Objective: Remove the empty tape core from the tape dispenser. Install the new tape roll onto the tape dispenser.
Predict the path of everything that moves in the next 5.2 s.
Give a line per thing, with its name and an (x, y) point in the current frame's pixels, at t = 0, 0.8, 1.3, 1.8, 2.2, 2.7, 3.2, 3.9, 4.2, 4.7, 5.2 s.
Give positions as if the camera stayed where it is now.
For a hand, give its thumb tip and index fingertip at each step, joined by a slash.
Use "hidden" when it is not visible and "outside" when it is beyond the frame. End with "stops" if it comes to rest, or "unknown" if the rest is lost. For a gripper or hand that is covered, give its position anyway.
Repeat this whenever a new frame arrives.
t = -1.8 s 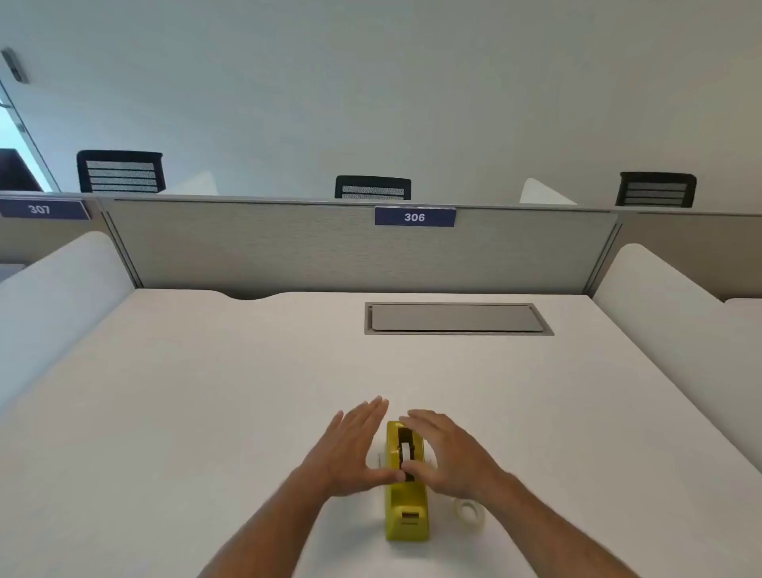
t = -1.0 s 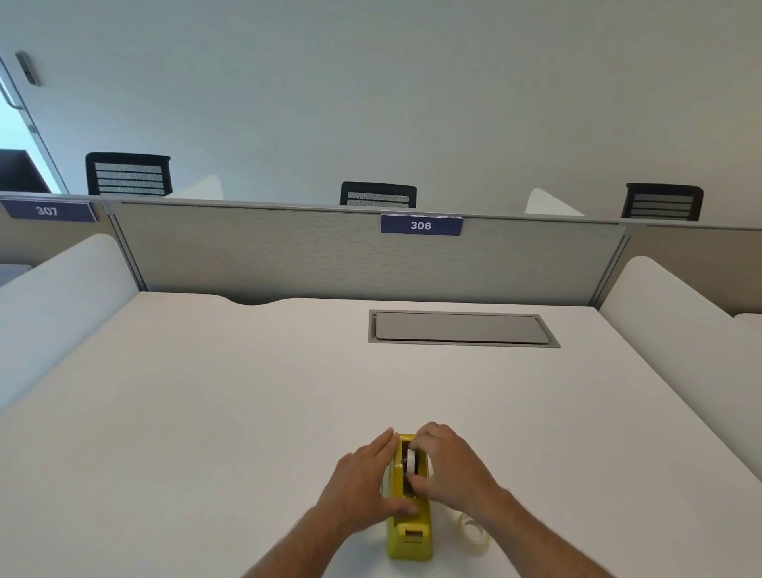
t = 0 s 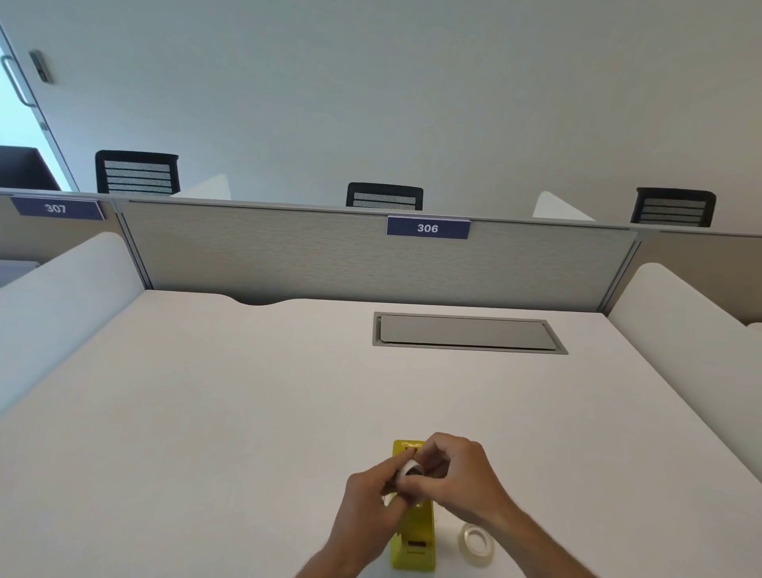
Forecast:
empty white tape core: (410, 472) (414, 486) (420, 483) (460, 472) (471, 494) (470, 492) (470, 492) hidden hidden hidden hidden
roll of clear tape: (476, 543) (476, 543) (476, 543) (476, 543) (476, 543) (473, 542) (465, 528) (442, 478) (438, 476) (432, 476) (423, 482)
left hand: (411, 492)/(417, 448) (412, 511)/(429, 465) (416, 506)/(430, 465) (409, 492)/(405, 458) (407, 494)/(405, 461) (417, 489)/(411, 459) (420, 494)/(414, 463) (420, 492)/(423, 460) (425, 493)/(427, 461) (421, 488)/(427, 460) (415, 492)/(427, 466)
right hand: (400, 488)/(414, 467) (414, 485)/(412, 475) (423, 477)/(417, 472) (467, 466)/(459, 465) (480, 492)/(476, 488) (445, 504)/(477, 511) (443, 527)/(457, 513) (437, 496)/(437, 462) (432, 501)/(430, 461) (428, 503)/(425, 461) (419, 510)/(419, 466)

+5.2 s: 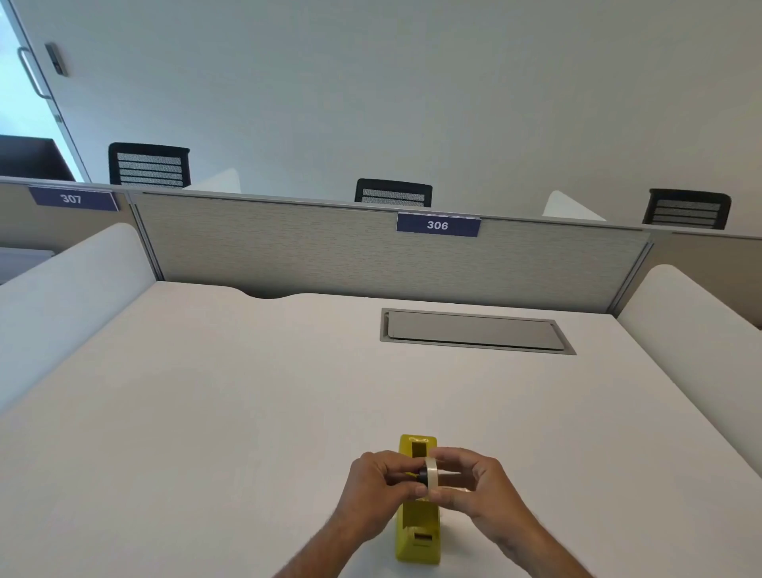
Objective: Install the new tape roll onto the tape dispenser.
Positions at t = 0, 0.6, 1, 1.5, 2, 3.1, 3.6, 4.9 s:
right hand: (426, 503)/(426, 461) (416, 491)/(418, 453) (421, 489)/(421, 453) (421, 488)/(419, 450) (421, 492)/(413, 451) (422, 475)/(422, 472) (423, 470)/(422, 473) (423, 475)/(418, 466)

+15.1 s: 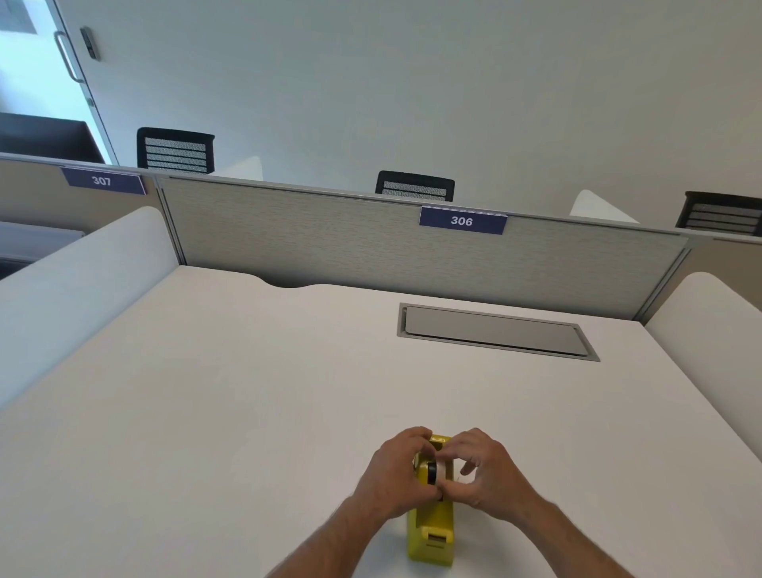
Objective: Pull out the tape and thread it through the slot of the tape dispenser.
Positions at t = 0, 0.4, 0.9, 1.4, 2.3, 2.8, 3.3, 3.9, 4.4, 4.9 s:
left hand: (445, 489)/(437, 451) (444, 488)/(437, 451) (444, 489)/(438, 452) (445, 489)/(440, 453) (445, 492)/(438, 456) (442, 492)/(437, 456) (439, 514)/(433, 437) (428, 517)/(429, 433) stops
right hand: (439, 484)/(431, 460) (439, 478)/(432, 459) (441, 477)/(433, 461) (439, 482)/(438, 476) (442, 472)/(447, 470) (444, 476)/(451, 479) (442, 484)/(447, 484) (445, 505)/(450, 508) (440, 525)/(450, 531) (439, 551)/(446, 549)

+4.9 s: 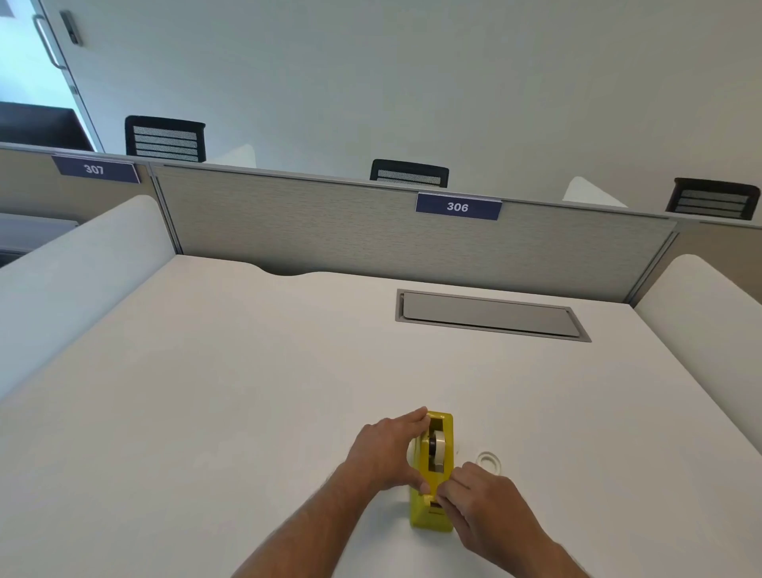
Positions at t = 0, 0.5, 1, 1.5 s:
right hand: (441, 517)/(448, 514) (442, 525)/(445, 522) (444, 537)/(446, 529) (446, 541)/(449, 535)

